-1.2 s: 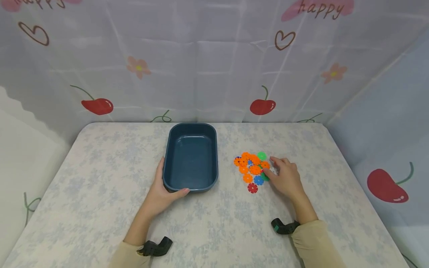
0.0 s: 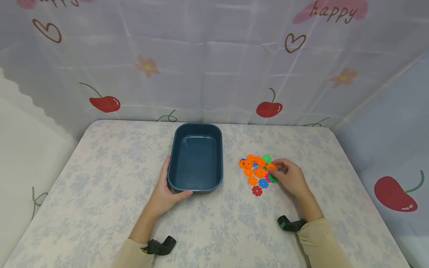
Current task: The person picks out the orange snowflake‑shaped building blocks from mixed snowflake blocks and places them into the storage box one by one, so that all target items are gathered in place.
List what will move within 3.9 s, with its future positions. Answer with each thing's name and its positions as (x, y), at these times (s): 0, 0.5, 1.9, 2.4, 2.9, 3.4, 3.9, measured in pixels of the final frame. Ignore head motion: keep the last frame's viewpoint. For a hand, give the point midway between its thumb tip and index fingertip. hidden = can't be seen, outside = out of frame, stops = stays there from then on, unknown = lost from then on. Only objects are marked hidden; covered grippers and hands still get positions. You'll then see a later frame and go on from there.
orange snowflake block: (271, 167) (273, 168) (260, 150) (225, 130) (197, 128) (190, 137) (189, 140)
right hand: (272, 167) (272, 167) (260, 151) (224, 132) (196, 129) (190, 137) (189, 141)

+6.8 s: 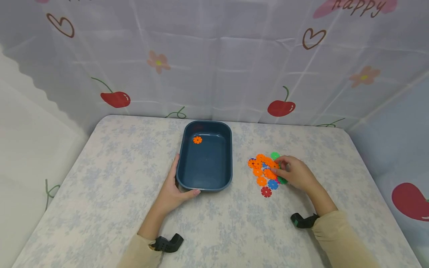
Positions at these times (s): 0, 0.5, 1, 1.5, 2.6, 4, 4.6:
orange snowflake block: (273, 165) (274, 166) (274, 162) (252, 146) (201, 146) (200, 149) (201, 149)
right hand: (275, 168) (275, 167) (275, 162) (252, 146) (201, 145) (203, 149) (230, 132)

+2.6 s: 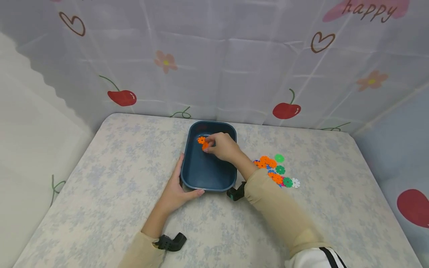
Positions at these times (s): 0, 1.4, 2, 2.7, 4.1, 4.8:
right hand: (206, 146) (207, 149) (236, 133) (267, 159) (267, 159) (265, 156)

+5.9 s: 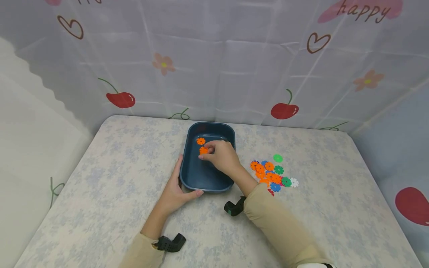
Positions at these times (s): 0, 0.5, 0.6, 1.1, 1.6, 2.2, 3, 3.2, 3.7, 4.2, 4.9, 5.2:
orange snowflake block: (204, 152) (198, 158) (197, 159) stops
orange snowflake block: (269, 167) (269, 167) (269, 167) (269, 167) (269, 167) (269, 167) (270, 167) (269, 167) (271, 167) (272, 167) (244, 152) (221, 154)
right hand: (203, 152) (197, 157) (197, 158) (197, 161) (198, 155) (248, 153) (270, 167) (271, 168) (271, 168) (272, 167) (245, 154) (223, 155)

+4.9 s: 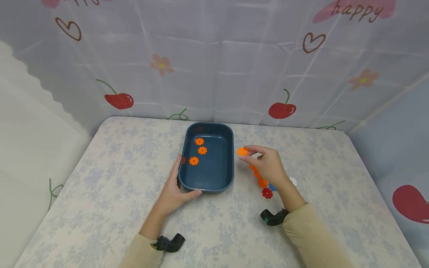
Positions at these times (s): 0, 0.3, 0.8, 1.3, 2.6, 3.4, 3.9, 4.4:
orange snowflake block: (242, 152) (219, 153) (205, 160) (204, 167) (200, 169) stops
right hand: (243, 153) (221, 155) (205, 162) (203, 168) (203, 172) (247, 160) (274, 177) (276, 178)

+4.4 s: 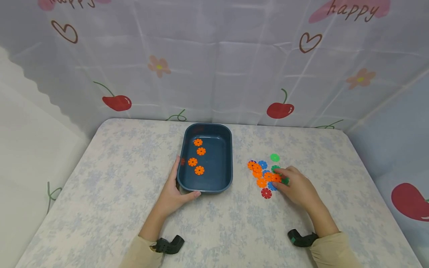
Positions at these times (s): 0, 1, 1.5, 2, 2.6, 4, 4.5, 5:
orange snowflake block: (276, 178) (277, 179) (277, 177) (252, 163) (209, 160) (191, 182) stops
right hand: (275, 178) (275, 179) (276, 178) (251, 165) (210, 161) (193, 183) (193, 181) (212, 165)

